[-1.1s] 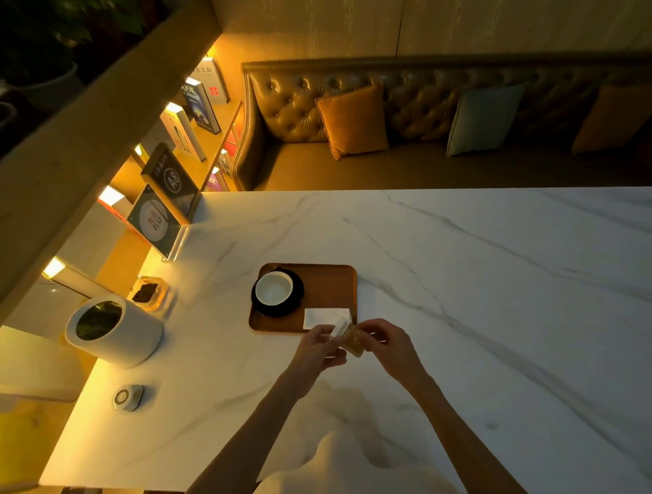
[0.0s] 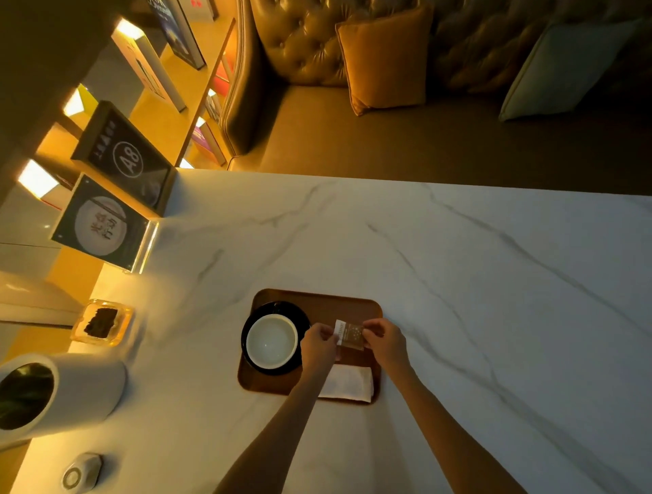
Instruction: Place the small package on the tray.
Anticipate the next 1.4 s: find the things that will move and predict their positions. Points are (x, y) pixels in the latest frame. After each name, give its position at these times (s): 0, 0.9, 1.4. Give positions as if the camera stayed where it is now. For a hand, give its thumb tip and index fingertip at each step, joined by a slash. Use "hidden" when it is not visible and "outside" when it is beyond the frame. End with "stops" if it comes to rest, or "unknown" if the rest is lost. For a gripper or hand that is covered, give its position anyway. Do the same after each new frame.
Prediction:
left hand: (335, 335)/(335, 332) (337, 343)/(345, 320) (335, 344)/(345, 320)
right hand: (367, 331)/(366, 325) (354, 345)/(354, 326) (355, 341)/(354, 325)

